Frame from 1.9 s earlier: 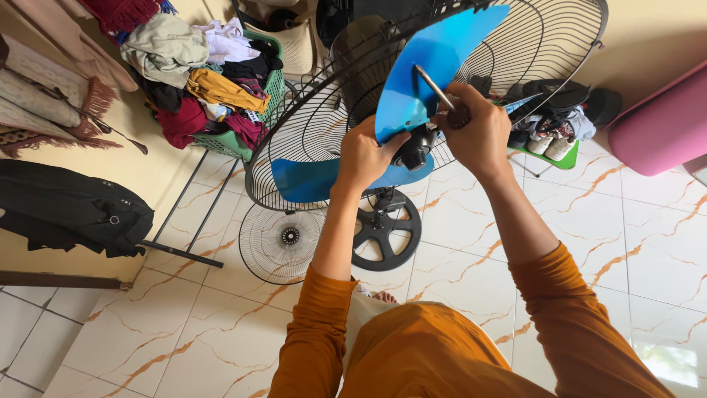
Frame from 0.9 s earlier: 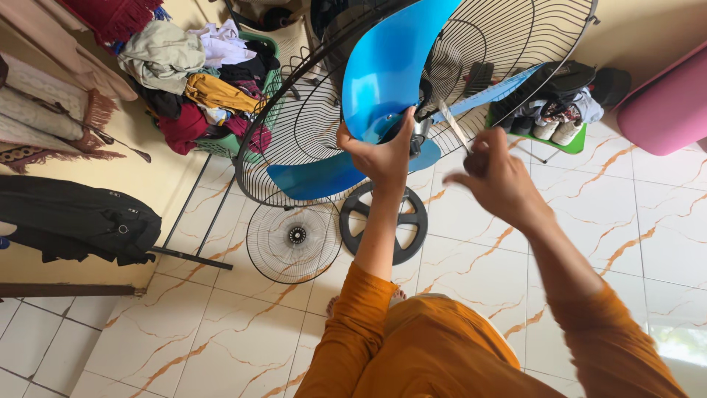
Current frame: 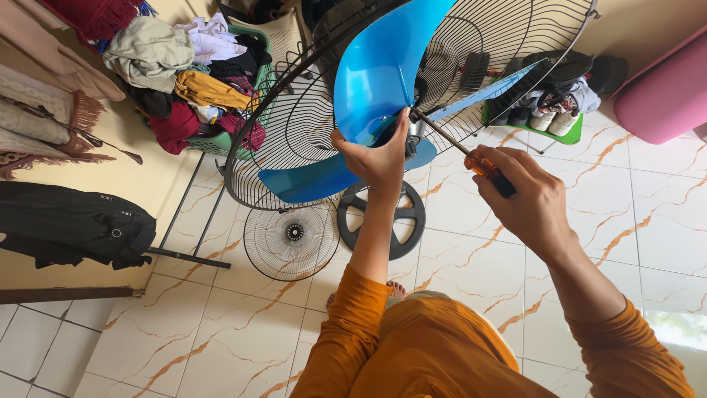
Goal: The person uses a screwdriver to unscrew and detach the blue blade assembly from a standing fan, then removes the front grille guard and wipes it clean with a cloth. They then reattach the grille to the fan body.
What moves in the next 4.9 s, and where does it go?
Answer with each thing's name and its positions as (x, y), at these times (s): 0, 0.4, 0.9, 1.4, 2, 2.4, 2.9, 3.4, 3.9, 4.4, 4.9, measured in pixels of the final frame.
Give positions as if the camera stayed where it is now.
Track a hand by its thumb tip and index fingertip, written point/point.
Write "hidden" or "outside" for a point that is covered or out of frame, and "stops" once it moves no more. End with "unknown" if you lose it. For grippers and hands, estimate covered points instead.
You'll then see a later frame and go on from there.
orange and black screwdriver: (473, 159) (470, 154) (488, 155) (492, 160) (491, 155) (486, 155) (488, 151) (486, 155) (488, 157) (482, 158) (482, 185)
left hand: (408, 112)/(345, 119) (399, 110)/(375, 112) (409, 122)/(399, 129) (411, 124)/(403, 130) (409, 119)/(400, 127) (409, 120)/(401, 126) (409, 117)/(400, 122) (410, 118)/(405, 121) (408, 123)/(400, 128) (411, 120)/(404, 118) (365, 147)/(359, 144)
right hand: (477, 176)/(481, 149) (477, 172)/(481, 146) (495, 180)/(505, 147) (502, 180)/(497, 160) (506, 184)/(521, 157) (507, 178)/(503, 164) (510, 166)/(508, 154) (498, 178)/(502, 159) (496, 190)/(519, 159) (505, 175)/(496, 170) (468, 205)/(464, 197)

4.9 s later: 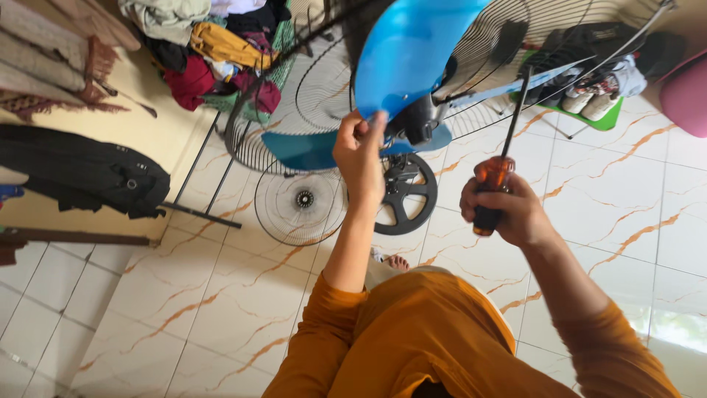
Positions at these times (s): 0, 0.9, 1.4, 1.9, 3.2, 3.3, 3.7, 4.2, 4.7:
orange and black screwdriver: (497, 168) (398, 137) (428, 144) (420, 145) (464, 150) (483, 150) (474, 163) (469, 162) (472, 157)
left hand: (377, 117)/(372, 114) (336, 151)/(375, 121) (395, 117)/(394, 103) (405, 104)/(409, 91) (409, 107)/(406, 96) (407, 108)/(405, 99) (403, 109)/(402, 99) (403, 108)/(403, 98) (407, 105)/(407, 91)
right hand: (479, 188)/(476, 179) (388, 159)/(400, 150) (421, 134)/(425, 129) (411, 126)/(428, 119) (470, 172)/(483, 140) (487, 177)/(499, 145) (482, 187)/(491, 157) (474, 186)/(490, 158) (483, 186)/(496, 160)

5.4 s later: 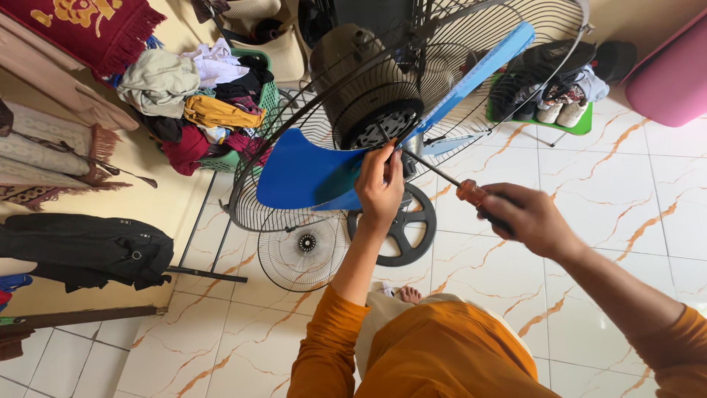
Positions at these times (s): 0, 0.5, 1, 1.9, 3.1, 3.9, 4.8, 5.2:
orange and black screwdriver: (465, 189) (467, 191) (473, 186) (473, 189) (461, 189) (465, 298) (418, 302) (410, 285)
standing fan with blue blades: (404, 153) (409, 154) (416, 149) (413, 149) (411, 136) (378, 235) stops
left hand: (398, 151)/(393, 140) (399, 153)/(395, 145) (402, 150)/(397, 144) (400, 151)/(395, 147) (395, 146)/(389, 144) (325, 310)/(346, 287) (356, 368)/(367, 352) (339, 316)/(346, 309)
right hand: (484, 202)/(477, 195) (489, 207)/(489, 197) (493, 210)/(498, 188) (497, 218)/(498, 188) (486, 196)/(468, 195) (461, 300)/(457, 299) (409, 305)/(420, 302) (404, 288)/(411, 278)

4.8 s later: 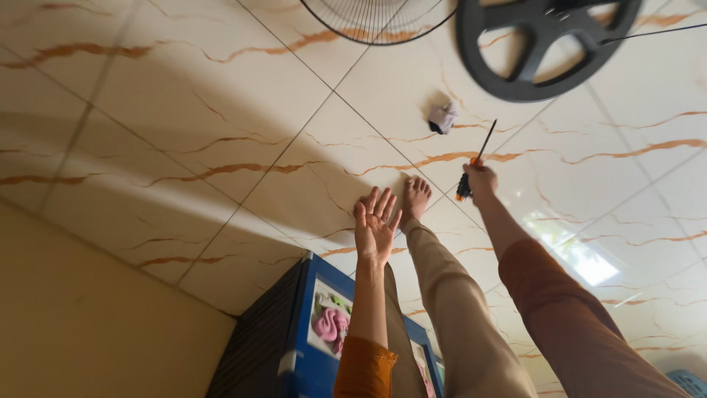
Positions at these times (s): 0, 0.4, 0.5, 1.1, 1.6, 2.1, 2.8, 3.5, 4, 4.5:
orange and black screwdriver: (475, 164) (469, 129) (467, 121) (477, 118) stops
round wire front grille: (373, 9) (373, 9) (373, 9) (380, 21) (483, 285) hidden hidden hidden hidden hidden
small grey and black cloth: (442, 117) (442, 117) (442, 117) (451, 166) (532, 210) (662, 242) (678, 349) hidden hidden hidden
left hand: (358, 202)/(377, 185) (356, 108)/(367, 101) (358, 72)/(363, 67) (377, 122)/(351, 109) (390, 276)/(367, 232) (437, 391)/(435, 327) outside/(489, 366) outside outside outside
right hand: (460, 159)/(472, 162) (458, 126)/(476, 121) (454, 119)/(473, 101) (445, 164)/(453, 146) (534, 212)/(553, 183) (643, 238)/(663, 212) (665, 356)/(705, 351) unknown

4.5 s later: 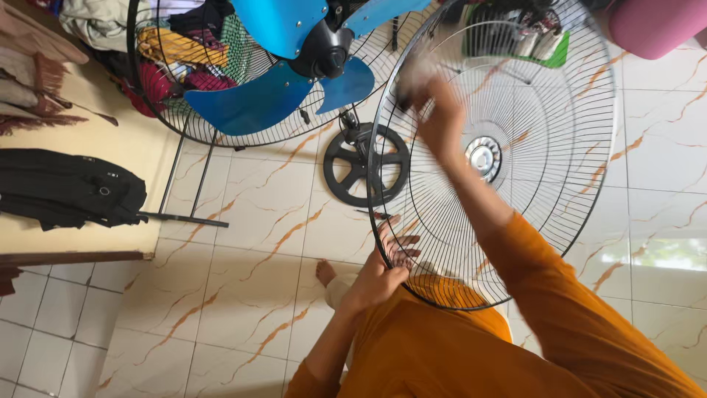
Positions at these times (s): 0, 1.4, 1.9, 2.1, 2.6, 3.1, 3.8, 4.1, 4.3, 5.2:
round wire front grille: (483, 158) (428, 162) (441, 161) (448, 160) (431, 165) (432, 169) (438, 175) (439, 175) (434, 174) (450, 165)
small grey and black cloth: (413, 77) (465, 157) (443, 163) (376, 220) (404, 227) (406, 255) (501, 211) (420, 221) (481, 164) (489, 3)
left hand: (403, 268)/(396, 219) (367, 264)/(356, 216) (376, 251)/(364, 205) (380, 248)/(373, 204) (371, 251)/(361, 208) (365, 262)/(356, 215) (356, 280)/(352, 225) (359, 278)/(352, 224) (359, 280)/(350, 226) (367, 265)/(363, 214)
right hand: (421, 105)/(422, 98) (466, 160)/(464, 151) (446, 174)/(443, 166) (391, 241)/(388, 231) (417, 237)/(415, 231) (423, 261)/(414, 262) (499, 216)/(495, 208) (427, 229)/(427, 231) (487, 156)/(489, 157) (488, 25)/(489, 28)

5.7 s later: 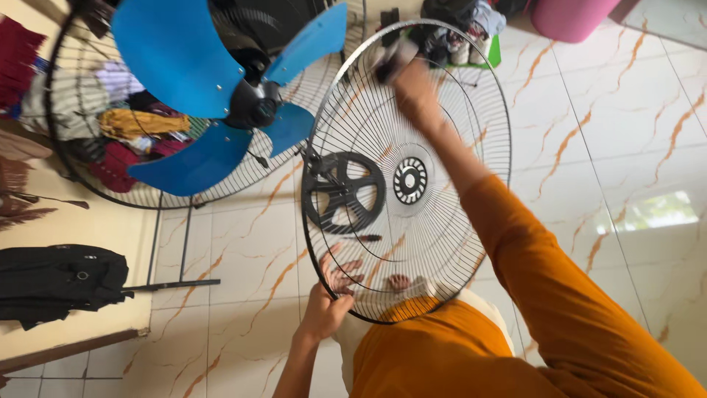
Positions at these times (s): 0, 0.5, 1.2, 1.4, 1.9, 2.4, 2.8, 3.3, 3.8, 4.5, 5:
round wire front grille: (410, 180) (415, 176) (412, 184) (400, 183) (410, 187) (417, 177) (369, 194) (377, 195) (387, 196) (409, 179) (367, 189)
small grey and black cloth: (395, 60) (362, 160) (418, 120) (462, 167) (441, 155) (386, 200) (406, 233) (448, 147) (352, 294) (352, 189) (440, 118)
left hand: (349, 295)/(339, 246) (351, 297)/(342, 248) (350, 305)/(341, 256) (348, 308)/(335, 257) (353, 308)/(340, 255) (350, 305)/(341, 254) (335, 312)/(314, 266) (334, 330)/(314, 277) (342, 308)/(322, 260) (368, 281)/(348, 240) (327, 231)/(312, 207)
right hand: (403, 79)/(398, 80) (388, 166)/(384, 170) (423, 141)/(419, 132) (457, 164)/(465, 164) (450, 156)/(450, 153) (396, 188)/(388, 180) (411, 246)/(402, 239) (449, 153)/(440, 149) (368, 305)/(362, 303) (359, 198)/(357, 194) (434, 102)/(436, 92)

